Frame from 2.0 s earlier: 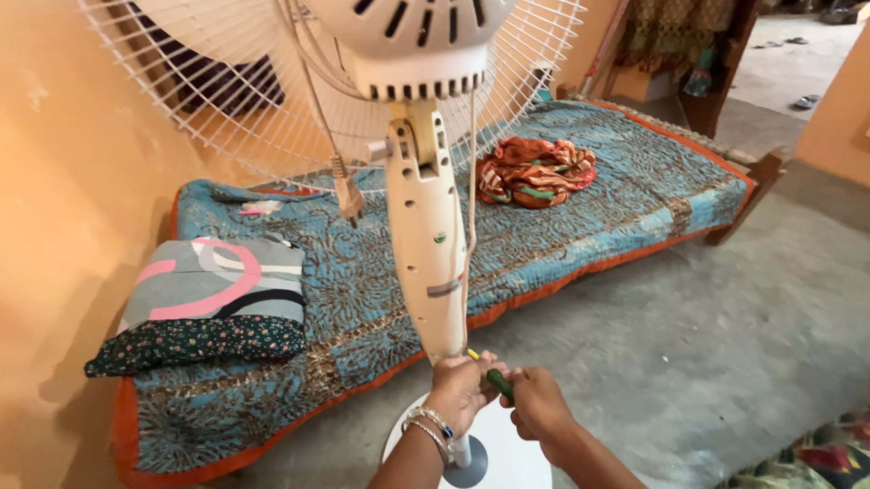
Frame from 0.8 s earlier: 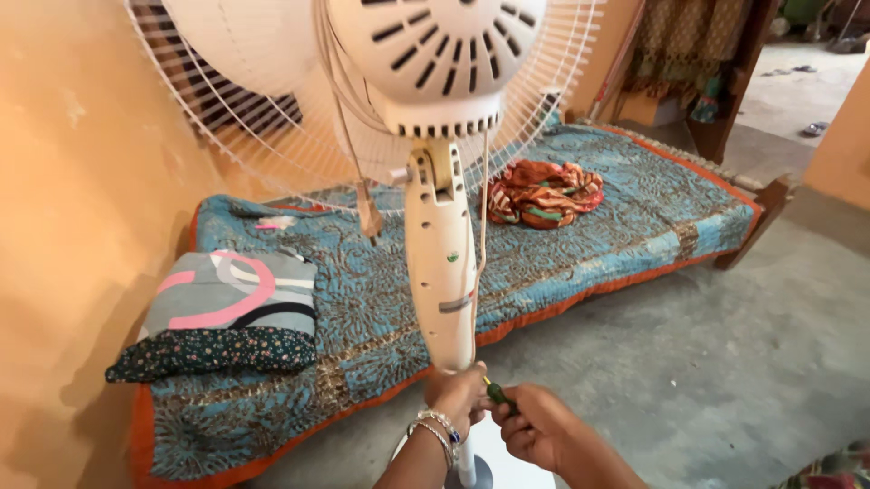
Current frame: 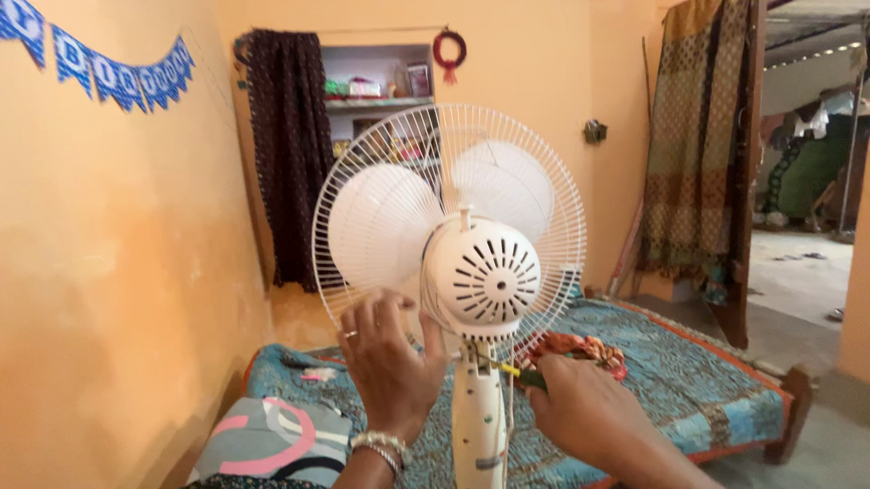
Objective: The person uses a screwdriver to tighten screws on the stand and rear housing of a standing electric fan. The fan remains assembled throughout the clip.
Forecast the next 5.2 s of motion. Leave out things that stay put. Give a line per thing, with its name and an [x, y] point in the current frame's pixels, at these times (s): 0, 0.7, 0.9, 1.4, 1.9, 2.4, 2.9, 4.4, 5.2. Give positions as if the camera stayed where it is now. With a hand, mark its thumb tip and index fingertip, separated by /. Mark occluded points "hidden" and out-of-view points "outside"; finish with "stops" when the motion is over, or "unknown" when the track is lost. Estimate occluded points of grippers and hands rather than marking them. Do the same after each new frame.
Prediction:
green and yellow screwdriver: [519, 374] [522, 285] [543, 271] [576, 266] [591, 319] [543, 305] [548, 308] [560, 308] [572, 308]
white standing electric fan: [476, 272] [493, 285] [494, 282] [503, 286] [505, 282] [498, 265] [501, 266] [507, 271] [511, 266]
left hand: [425, 313]/[405, 309] [395, 263]/[352, 228] [409, 267]/[351, 226] [421, 264]/[351, 223] [443, 246]/[422, 231] [494, 275]/[472, 238] [540, 314]/[480, 240] [556, 315]/[487, 240] [553, 310]/[489, 236]
right hand: [531, 393]/[555, 391] [527, 303]/[541, 303] [515, 307]/[561, 277] [578, 283]/[589, 284] [615, 328]/[624, 336] [544, 325]/[551, 305] [575, 346]/[558, 305] [598, 342]/[563, 306] [581, 324]/[576, 296]

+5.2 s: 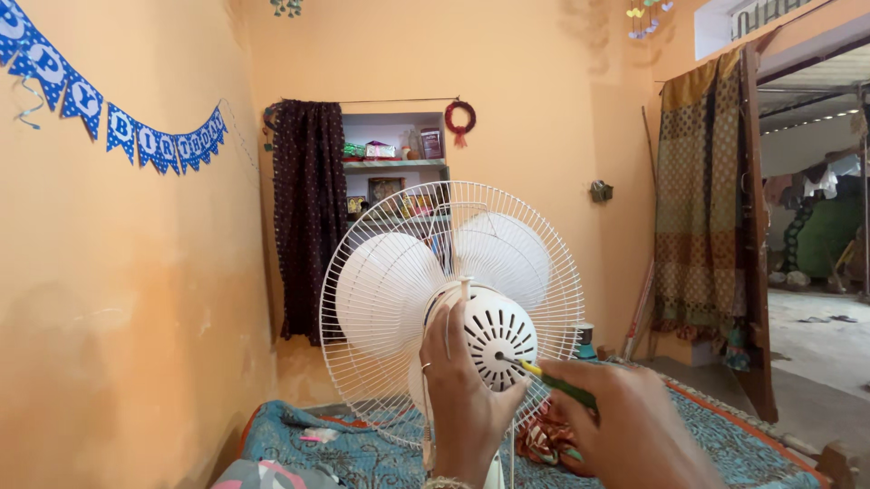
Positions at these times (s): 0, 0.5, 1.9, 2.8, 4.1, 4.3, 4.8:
green and yellow screwdriver: [544, 376] [540, 376] [545, 377] [553, 369] [507, 310] [473, 309] [457, 331]
left hand: [524, 377]/[457, 298] [527, 380]/[455, 300] [527, 379]/[457, 296] [527, 376]/[458, 296] [382, 310]/[346, 267] [370, 287]/[302, 239] [375, 296]/[312, 289]
right hand: [553, 396]/[549, 363] [558, 401]/[545, 369] [545, 394]/[554, 361] [564, 394]/[566, 367] [509, 328]/[526, 312] [477, 325]/[485, 311] [470, 351]/[473, 321]

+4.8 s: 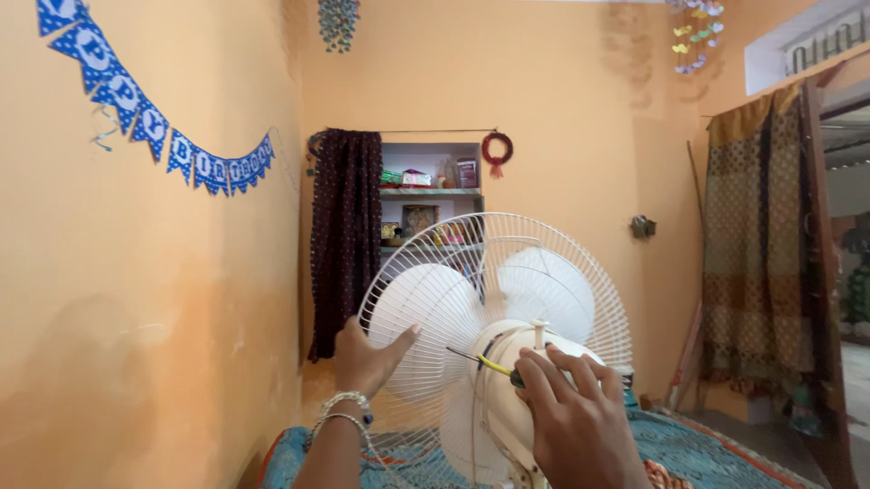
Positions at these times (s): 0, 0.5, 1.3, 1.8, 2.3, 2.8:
green and yellow screwdriver: [510, 374] [538, 374] [552, 413] [547, 359] [493, 359] [498, 364]
left hand: [422, 329]/[358, 318] [414, 347]/[338, 349] [493, 404]/[398, 358] [533, 347]/[559, 356] [494, 367]/[521, 375] [498, 369]/[524, 379]
right hand: [523, 396]/[526, 364] [547, 390]/[550, 367] [552, 427]/[557, 416] [565, 429]/[557, 374] [515, 264]/[541, 224] [546, 379]/[556, 302]

